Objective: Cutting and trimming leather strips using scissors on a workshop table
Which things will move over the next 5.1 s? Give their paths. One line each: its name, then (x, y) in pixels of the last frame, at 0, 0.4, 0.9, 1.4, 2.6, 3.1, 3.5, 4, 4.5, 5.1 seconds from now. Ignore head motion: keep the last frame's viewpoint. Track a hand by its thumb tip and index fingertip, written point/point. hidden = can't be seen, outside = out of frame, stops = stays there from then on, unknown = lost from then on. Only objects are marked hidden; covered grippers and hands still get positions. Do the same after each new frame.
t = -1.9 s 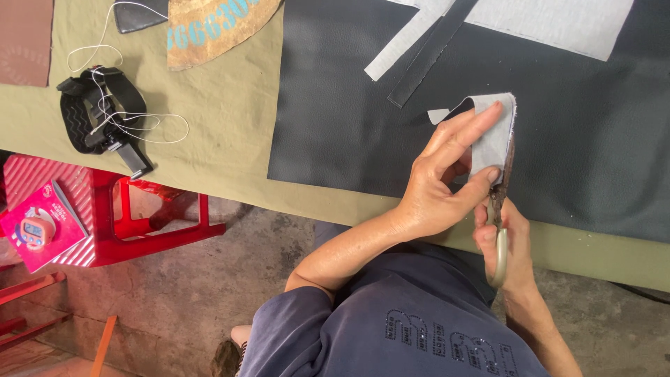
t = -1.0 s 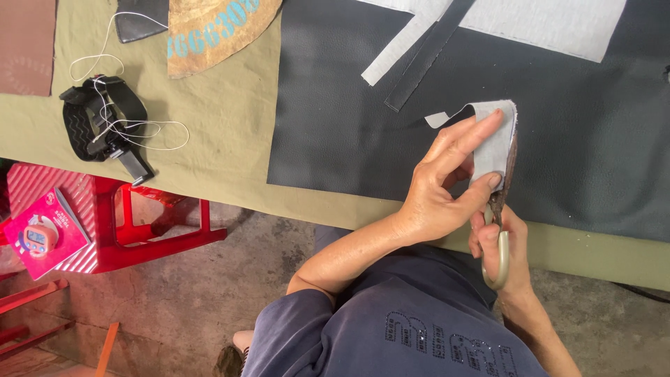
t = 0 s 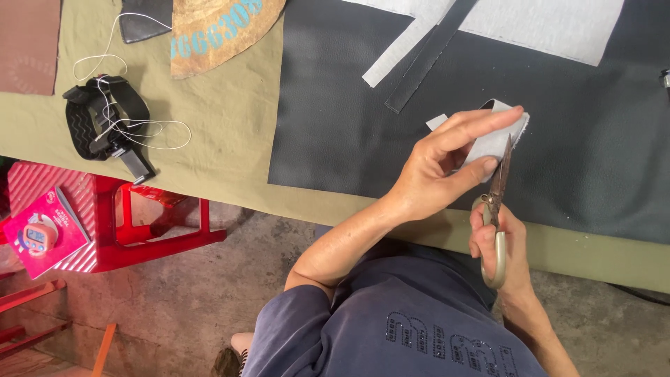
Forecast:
left hand: (493, 161)/(509, 116) (488, 165)/(516, 106) (492, 173)/(505, 113) (492, 175)/(504, 114) (494, 181)/(515, 121) (492, 181)/(507, 120) (489, 180)/(506, 119) (490, 179)/(508, 118) (489, 157)/(497, 97) (491, 165)/(500, 109)
right hand: (483, 223)/(478, 231) (480, 221)/(478, 228) (481, 224)/(479, 222) (486, 220)/(482, 225) (489, 224)/(483, 227) (487, 222)/(486, 224) (485, 221)/(479, 223) (490, 222)/(482, 230) (478, 246)/(465, 209) (488, 248)/(480, 229)

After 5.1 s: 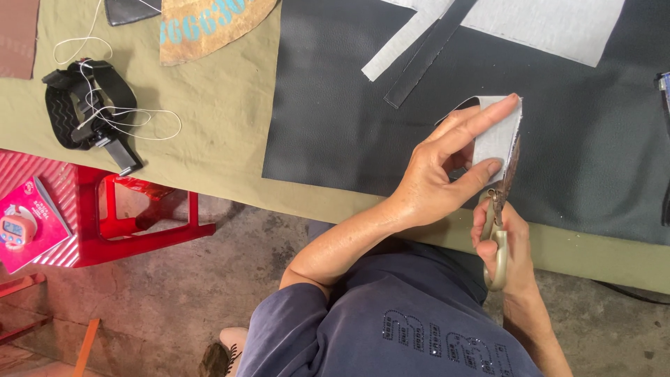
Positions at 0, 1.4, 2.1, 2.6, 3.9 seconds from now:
metal scissors with pale handles: (498, 206) (503, 209) (503, 211) (502, 210) (493, 223)
black leather strip with grey backing: (495, 137) (504, 140) (506, 145) (504, 148) (491, 166)
left hand: (495, 164)/(507, 107) (499, 168)/(516, 114) (500, 173)/(520, 117) (498, 175)/(518, 119) (488, 191)/(504, 137)
right hand: (489, 248)/(479, 228) (494, 231)/(483, 231) (496, 238)/(483, 232) (494, 240)/(478, 224) (486, 249)/(472, 240)

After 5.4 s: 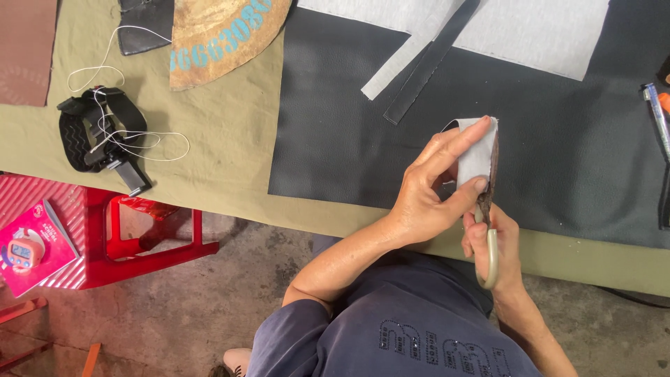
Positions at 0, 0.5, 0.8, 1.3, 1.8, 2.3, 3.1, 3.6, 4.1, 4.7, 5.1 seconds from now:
metal scissors with pale handles: (485, 212) (485, 213) (485, 213) (486, 213) (488, 213) (488, 214) (493, 217) (494, 217) (497, 217) (496, 212) (495, 212)
black leather strip with grey backing: (475, 155) (473, 139) (476, 147) (477, 147) (479, 147) (484, 151) (489, 155) (493, 157) (493, 157) (495, 141) (490, 144)
left hand: (478, 182)/(483, 128) (475, 171)/(478, 104) (471, 177)/(484, 116) (474, 177)/(481, 115) (477, 178)/(483, 114) (479, 182)/(490, 119) (481, 186)/(498, 124) (485, 190)/(502, 126) (488, 190)/(503, 126) (495, 164)/(512, 119) (490, 173)/(503, 120)
right hand: (477, 227)/(470, 232) (481, 243)/(465, 228) (477, 240)/(467, 229) (475, 234)/(468, 230) (477, 227)/(472, 232) (477, 235)/(469, 230) (482, 238)/(466, 210) (485, 239)/(472, 230) (490, 235)/(476, 233) (490, 243)/(470, 225) (483, 237)/(474, 227)

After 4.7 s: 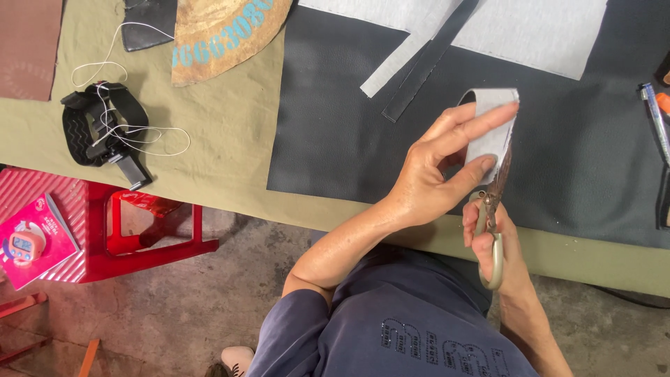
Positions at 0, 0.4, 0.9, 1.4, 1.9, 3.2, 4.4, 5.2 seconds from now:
metal scissors with pale handles: (492, 207) (490, 208) (491, 207) (494, 208) (495, 210) (524, 203) (552, 175) (552, 175)
black leather strip with grey backing: (490, 135) (485, 139) (487, 139) (489, 140) (493, 143) (423, 121) (443, 124) (435, 132)
left hand: (490, 159)/(506, 113) (485, 168)/(497, 114) (485, 169)/(497, 115) (486, 171)/(501, 117) (487, 175)/(506, 121) (428, 108)/(408, 55) (458, 134)/(440, 73) (416, 46)/outside
right hand: (486, 237)/(466, 222) (479, 232)/(471, 224) (479, 229)/(472, 227) (483, 236)/(475, 228) (487, 242)/(471, 222) (502, 217)/(518, 219) (450, 177)/(443, 191) (479, 245)/(471, 254)

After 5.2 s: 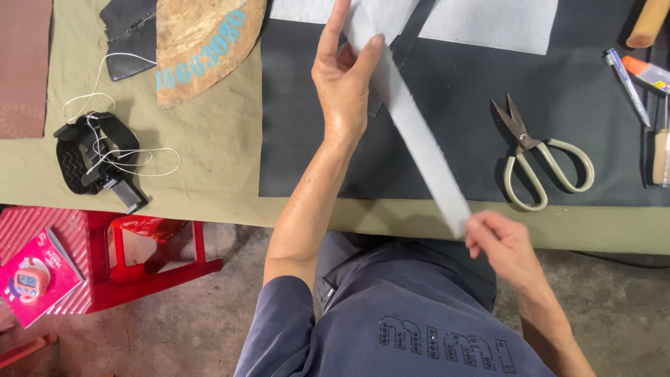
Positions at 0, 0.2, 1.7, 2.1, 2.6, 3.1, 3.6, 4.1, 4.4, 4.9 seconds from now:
metal scissors with pale handles: (531, 148) (531, 148) (548, 169) (547, 186) (479, 210) (470, 196) (475, 196) stops
black leather strip with grey backing: (409, 119) (389, 144) (432, 130) (433, 119) (429, 130) (438, 135) (444, 133) (446, 132) stops
left hand: (377, 40)/(347, 0) (384, 91)/(370, 57) (440, 133)/(436, 93) (445, 131)/(442, 83) (440, 137)/(437, 87) (450, 154)/(441, 102) (453, 155)/(447, 101) stops
right hand: (470, 225)/(464, 236) (512, 212)/(512, 212) (544, 201)/(572, 193) (529, 209)/(534, 197) (476, 236)/(466, 233) (465, 217)/(455, 214) (461, 210)/(465, 213) (464, 209)/(465, 217) (464, 211)/(461, 215) (469, 211)/(462, 216)

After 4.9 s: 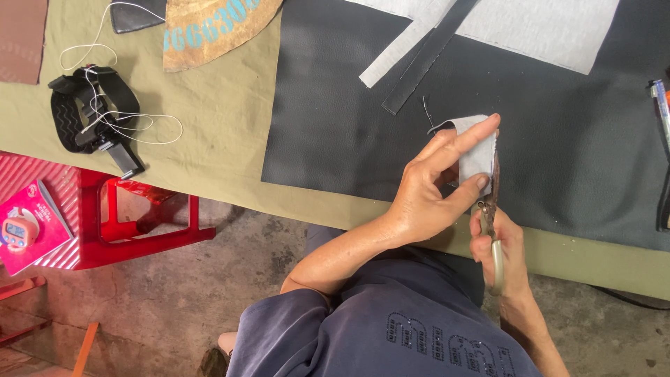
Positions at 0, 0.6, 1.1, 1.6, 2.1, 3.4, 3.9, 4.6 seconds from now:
black leather strip with grey backing: (476, 154) (480, 156) (482, 158) (484, 159) (488, 158) (496, 147) stops
left hand: (478, 176)/(484, 122) (480, 180)/(488, 124) (483, 182)/(493, 128) (486, 183)/(497, 128) (488, 187)/(500, 130) (495, 173)/(508, 120) stops

